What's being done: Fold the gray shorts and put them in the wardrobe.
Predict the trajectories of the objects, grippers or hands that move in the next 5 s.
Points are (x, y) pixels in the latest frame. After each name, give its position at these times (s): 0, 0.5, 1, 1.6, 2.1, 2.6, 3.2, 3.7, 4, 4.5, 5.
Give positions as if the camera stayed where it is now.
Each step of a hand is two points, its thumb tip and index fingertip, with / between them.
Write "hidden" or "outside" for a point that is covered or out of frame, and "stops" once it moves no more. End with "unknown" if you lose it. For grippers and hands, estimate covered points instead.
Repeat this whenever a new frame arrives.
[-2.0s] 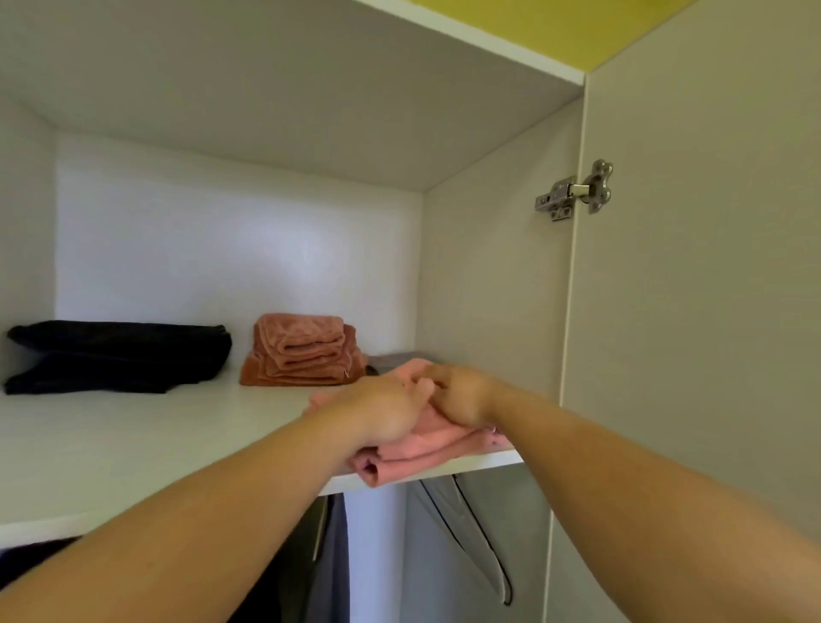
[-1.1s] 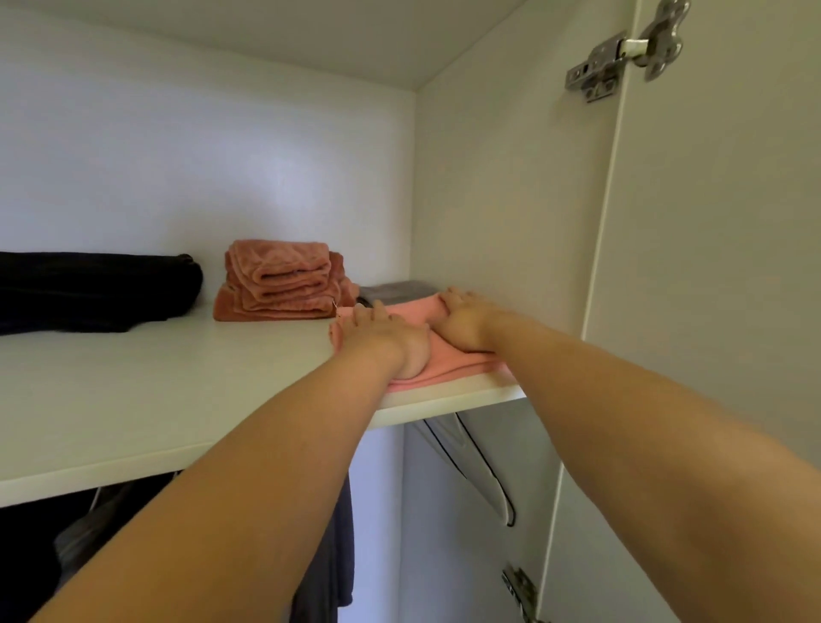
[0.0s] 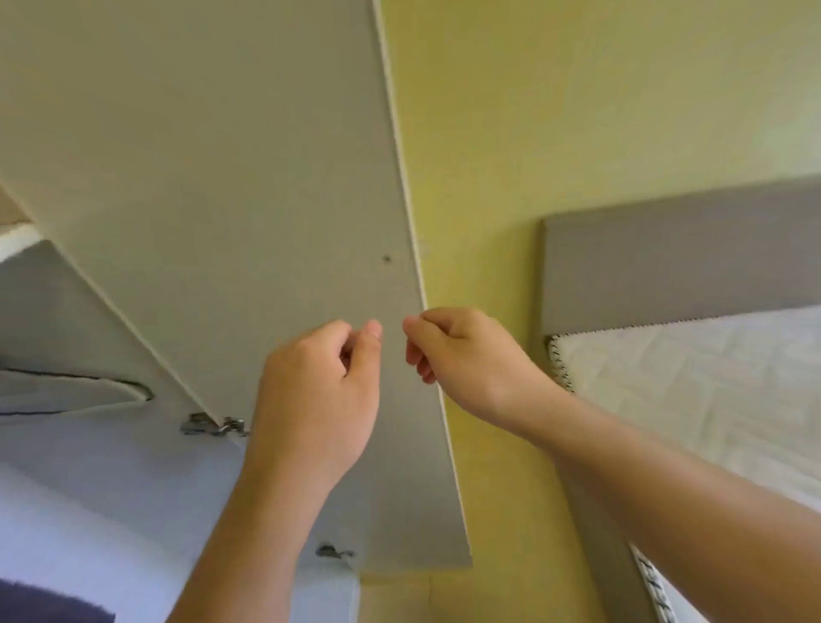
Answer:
left hand: (371, 324)/(342, 381) outside outside outside outside outside outside outside outside outside outside
right hand: (410, 320)/(411, 368) outside outside outside outside outside outside unknown

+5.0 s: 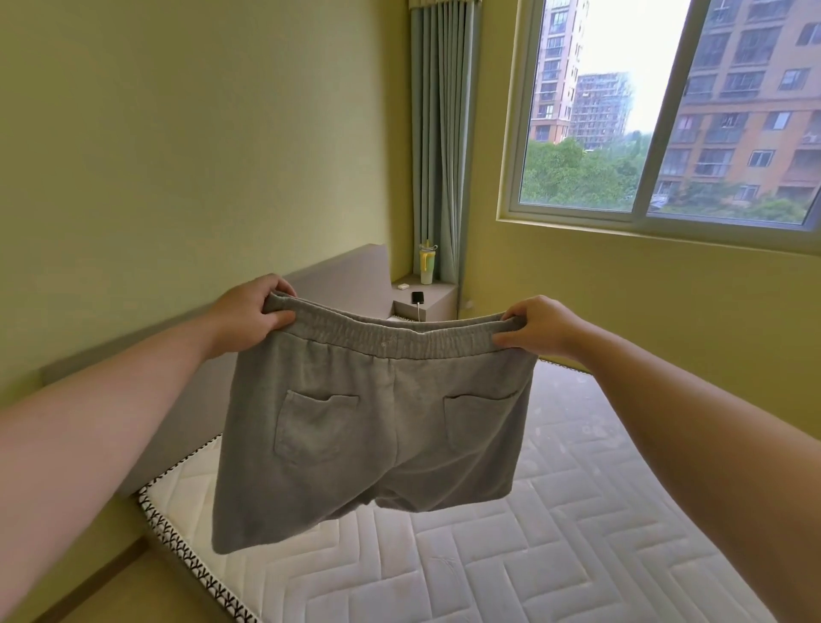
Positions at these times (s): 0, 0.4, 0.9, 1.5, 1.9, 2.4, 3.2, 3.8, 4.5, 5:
gray shorts: (378, 417) (393, 432) (407, 433) (436, 441) (428, 452) (418, 469) (363, 430) (427, 458) (449, 465) (433, 487)
left hand: (292, 315)/(295, 301) (286, 305)/(298, 306) (287, 300)/(298, 307) (320, 353)/(313, 337) (323, 351)/(316, 353) (384, 347)/(406, 352) (362, 308)/(371, 299) (381, 368)/(365, 359) (398, 381)/(386, 380) (384, 418)/(380, 421)
right hand: (495, 337)/(500, 333) (508, 331)/(534, 337) (518, 337)/(534, 338) (531, 338)/(551, 331) (542, 358)/(559, 349) (460, 335)/(443, 342) (448, 399)/(442, 377) (454, 381)/(458, 356) (477, 409)/(480, 384) (457, 422)/(453, 410)

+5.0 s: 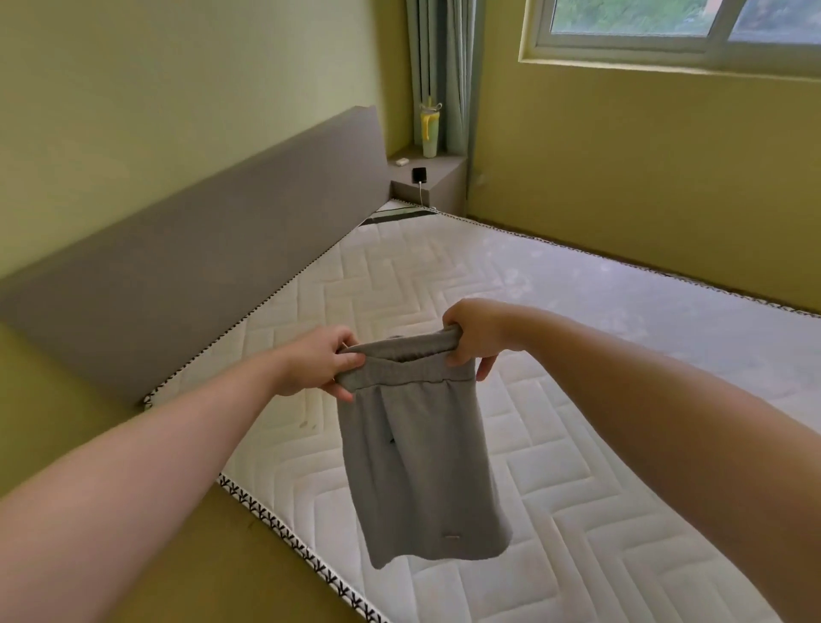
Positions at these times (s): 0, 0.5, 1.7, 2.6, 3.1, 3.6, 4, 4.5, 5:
gray shorts: (419, 450) (351, 329) (376, 517) (321, 430) (342, 455) (441, 537) (450, 548) (436, 540) (436, 534)
left hand: (360, 358)/(355, 362) (290, 327)/(306, 316) (341, 563)/(353, 561) (256, 402)/(274, 393) (367, 520)/(365, 495) outside (420, 481)/(429, 469) (409, 456)/(405, 455) (417, 441)/(418, 443)
right hand: (452, 362)/(447, 347) (397, 306)/(392, 298) (427, 540)/(422, 534) (361, 371)/(355, 371) (424, 434)/(405, 431) (545, 594)/(535, 580) (497, 532)/(494, 526) (451, 486)/(457, 486) (467, 485)/(471, 490)

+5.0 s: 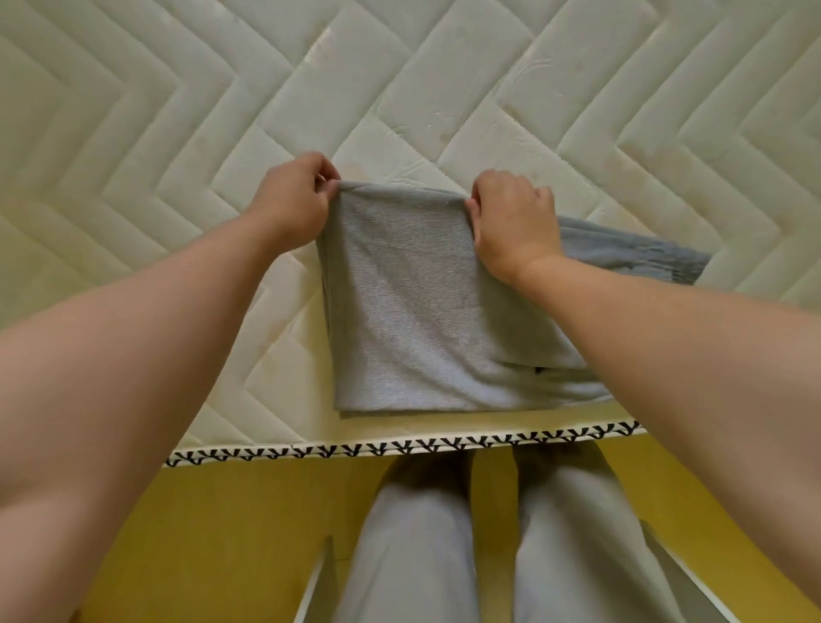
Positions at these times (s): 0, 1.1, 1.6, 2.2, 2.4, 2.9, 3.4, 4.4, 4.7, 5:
gray shorts: (462, 302) (482, 302) (491, 302) (505, 287) (480, 288) (462, 294) (467, 299) hidden hidden hidden
left hand: (331, 179)/(335, 183) (544, 278)/(503, 238) (557, 277)/(520, 245) (512, 222)/(570, 257) (486, 288)/(462, 282) (433, 301)/(382, 315) (435, 307)/(412, 291) unknown
right hand: (471, 194)/(479, 196) (664, 290)/(663, 297) (665, 293)/(662, 312) (557, 330)/(581, 278) (462, 353)/(458, 320) (518, 301)/(547, 298) (518, 298)/(545, 301) unknown

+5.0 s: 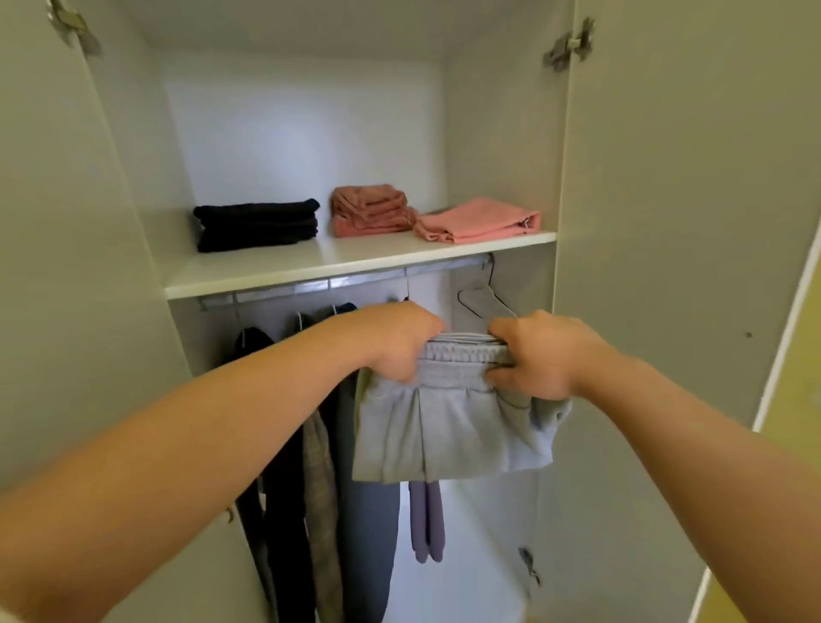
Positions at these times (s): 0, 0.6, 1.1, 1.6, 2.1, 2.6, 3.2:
pink pajamas: (478, 221) (478, 221) (478, 221) (478, 221) (478, 221) (462, 227) (477, 233)
gray shorts: (452, 411) (332, 225) (316, 219) (277, 247) (280, 238) (304, 227) (304, 227)
left hand: (412, 371)/(421, 351) (283, 185)/(284, 173) (253, 174)/(255, 177) (258, 235)/(242, 231) (254, 222)/(239, 209) (435, 196)/(422, 205) (457, 214)/(454, 220)
right hand: (486, 375)/(512, 353) (364, 182)/(376, 164) (327, 173)/(323, 152) (276, 237)/(281, 236) (301, 208)/(305, 206) (496, 200)/(503, 199) (491, 214)/(495, 223)

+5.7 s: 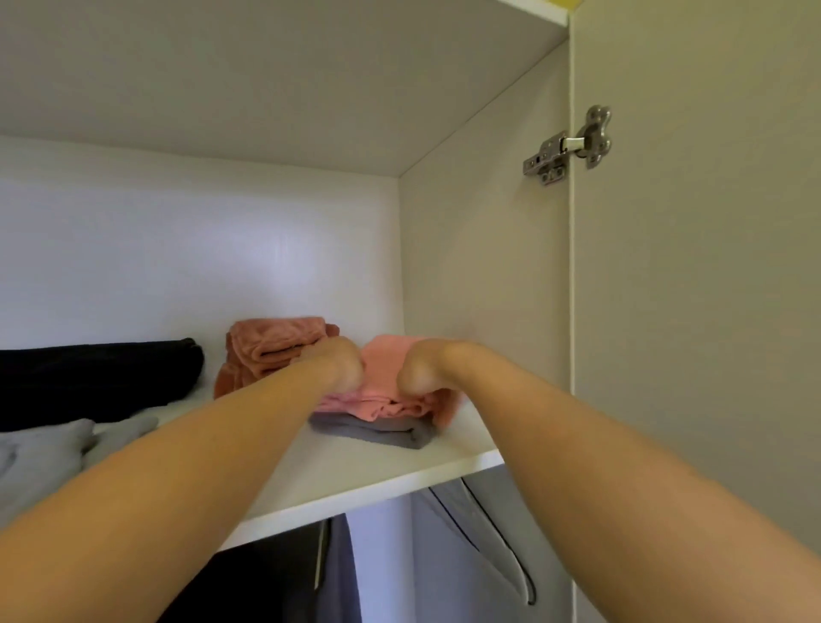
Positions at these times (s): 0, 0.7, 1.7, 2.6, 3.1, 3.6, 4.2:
pink pajamas: (385, 379) (393, 389) (409, 389) stops
purple garment on hanger: (336, 572) (336, 572) outside outside outside outside outside
dark green garment on hanger: (263, 578) (263, 578) outside outside outside outside outside
left hand: (355, 372)/(353, 368) (362, 408)/(356, 400) outside outside/(297, 606) outside/(288, 606) outside outside
right hand: (402, 387)/(408, 389) (423, 402)/(420, 383) outside outside outside/(482, 620) outside outside

